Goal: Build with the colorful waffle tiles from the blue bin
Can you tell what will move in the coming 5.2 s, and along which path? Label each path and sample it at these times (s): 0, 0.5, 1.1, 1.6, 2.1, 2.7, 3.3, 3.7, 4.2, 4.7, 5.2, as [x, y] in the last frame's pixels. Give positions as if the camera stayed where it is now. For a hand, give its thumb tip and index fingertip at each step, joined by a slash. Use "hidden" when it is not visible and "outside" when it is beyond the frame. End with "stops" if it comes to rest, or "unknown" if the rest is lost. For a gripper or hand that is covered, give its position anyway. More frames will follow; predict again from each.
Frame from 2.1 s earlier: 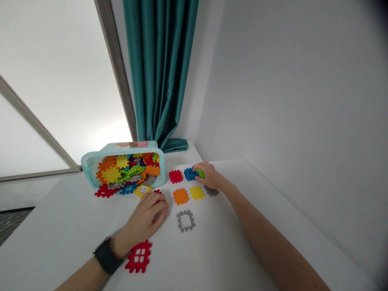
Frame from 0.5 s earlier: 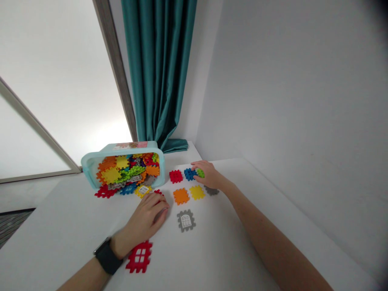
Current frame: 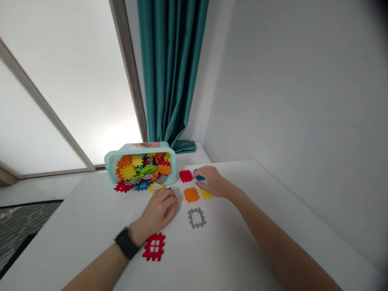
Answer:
red window waffle tile: [155, 247] [155, 247] [155, 247] [154, 245] [147, 226] [144, 225] [144, 227] [146, 227] [148, 225] [150, 226] [146, 226]
left hand: [174, 204]/[179, 205] [158, 204]/[164, 200] [143, 231]/[149, 224] [147, 262]/[152, 236] [141, 239]/[143, 220] [138, 236]/[138, 217] [137, 240]/[139, 218] [140, 241]/[141, 218] [139, 232]/[144, 232] [144, 238]/[143, 219] [143, 238]/[142, 217]
right hand: [197, 183]/[194, 182] [183, 194]/[179, 194] [164, 220]/[159, 217] [168, 229]/[159, 226] [163, 233]/[149, 219] [157, 233]/[146, 225] [158, 231]/[150, 229] [161, 231]/[152, 231] [159, 225]/[157, 225] [160, 221]/[157, 220] [160, 233]/[147, 223]

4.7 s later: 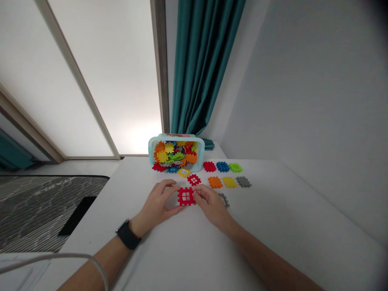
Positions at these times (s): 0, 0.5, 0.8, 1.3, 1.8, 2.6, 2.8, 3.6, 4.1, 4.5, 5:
red window waffle tile: [186, 196] [184, 195] [185, 196] [186, 192] [184, 196] [184, 197] [185, 197] [186, 196] [187, 194] [190, 193] [203, 187]
left hand: [181, 205]/[181, 190] [180, 204]/[180, 188] [180, 203]/[181, 188] [177, 196]/[178, 193] [175, 196]/[179, 192] [174, 195]/[177, 194] [174, 196]/[179, 193] [181, 204]/[182, 189] [183, 204]/[183, 188] [186, 202]/[186, 186] [200, 196]/[199, 182]
right hand: [194, 194]/[190, 194] [195, 202]/[185, 192] [194, 205]/[186, 193] [192, 202]/[187, 197] [193, 203]/[186, 197] [191, 206]/[185, 196] [190, 206]/[187, 196] [192, 203]/[186, 198] [193, 202]/[187, 197] [196, 200]/[189, 195] [210, 195]/[202, 187]

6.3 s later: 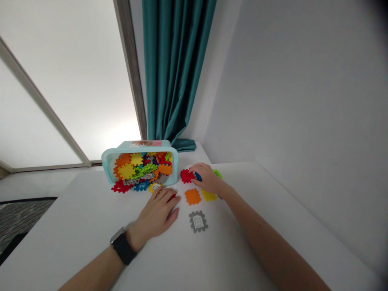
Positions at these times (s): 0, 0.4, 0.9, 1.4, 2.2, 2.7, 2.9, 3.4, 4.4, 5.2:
yellow window waffle tile: [155, 188] [155, 188] [155, 188] [155, 188] [155, 188] [155, 188] [155, 188] [155, 188] [159, 189] [164, 188]
left hand: [177, 210]/[182, 203] [178, 211]/[183, 203] [177, 211]/[182, 203] [177, 210]/[182, 203] [177, 210]/[182, 203] [177, 210]/[182, 203] [177, 210]/[182, 203] [177, 210]/[182, 203] [154, 195]/[155, 194] [159, 188]/[158, 191]
right hand: [193, 181]/[189, 175] [192, 180]/[188, 175] [192, 180]/[189, 176] [193, 180]/[189, 176] [192, 182]/[190, 177] [192, 180]/[189, 177] [192, 181]/[189, 177] [190, 180]/[187, 178] [175, 207]/[169, 204] [177, 193]/[174, 187]

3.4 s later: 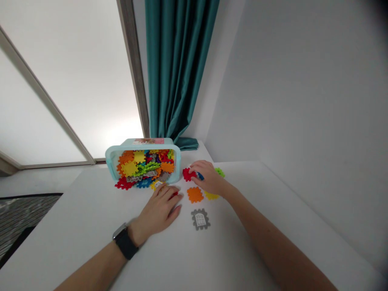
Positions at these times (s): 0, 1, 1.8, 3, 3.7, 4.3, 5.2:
yellow window waffle tile: [157, 185] [161, 187] [166, 186] [170, 194] [165, 193] [167, 196] [172, 189]
left hand: [179, 207]/[184, 200] [156, 192]/[158, 191] [161, 185]/[160, 187] [167, 190]/[167, 188] [166, 190]/[166, 185] [170, 191]/[167, 188] [169, 197]/[167, 184]
right hand: [192, 178]/[189, 176] [177, 204]/[171, 201] [179, 190]/[176, 184] [174, 191]/[171, 185] [176, 193]/[174, 193] [173, 203]/[166, 194] [178, 197]/[173, 190]

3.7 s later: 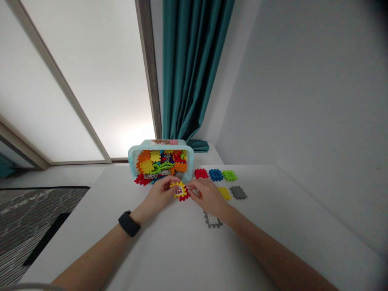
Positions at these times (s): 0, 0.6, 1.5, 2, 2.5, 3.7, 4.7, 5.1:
yellow window waffle tile: [179, 190] [182, 193] [186, 187] [190, 192] [218, 206] [230, 216] stops
left hand: [180, 187]/[180, 184] [184, 188]/[181, 186] [183, 194]/[181, 182] [189, 202]/[186, 187] [204, 244]/[215, 226] [207, 254]/[221, 234] stops
right hand: [189, 191]/[188, 191] [187, 200]/[180, 191] [191, 195]/[187, 189] [197, 200]/[193, 195] [225, 215]/[218, 206] [236, 226]/[229, 216] stops

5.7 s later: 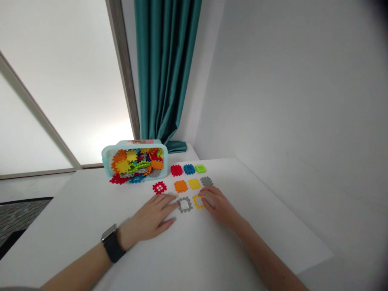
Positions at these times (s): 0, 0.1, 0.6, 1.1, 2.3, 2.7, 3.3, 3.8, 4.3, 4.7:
gray window waffle tile: hidden hidden hidden hidden [132, 177] [133, 183] [135, 194] [141, 208] [133, 210] [131, 218]
red waffle tile: [118, 179] [118, 179] [118, 179] [118, 179] [118, 179] [109, 202] [103, 208] [102, 211] [68, 224] [68, 224]
lime green window waffle tile: hidden hidden hidden hidden hidden [115, 182] [117, 195] [118, 199] stops
left hand: [173, 221]/[181, 209] [168, 219]/[176, 207] [132, 219]/[140, 209] [114, 210]/[119, 208] [103, 205]/[111, 200] [113, 207]/[112, 185] [114, 209]/[119, 194] [118, 214]/[125, 198] [127, 213]/[130, 204] [128, 216]/[133, 206]
right hand: [203, 199]/[198, 199] [199, 200]/[194, 200] [169, 209]/[163, 209] [143, 218]/[138, 218] [130, 180]/[127, 180] [132, 186]/[128, 187] [139, 190]/[140, 196] [145, 200]/[148, 210] [140, 206]/[141, 215] [135, 216]/[136, 218]

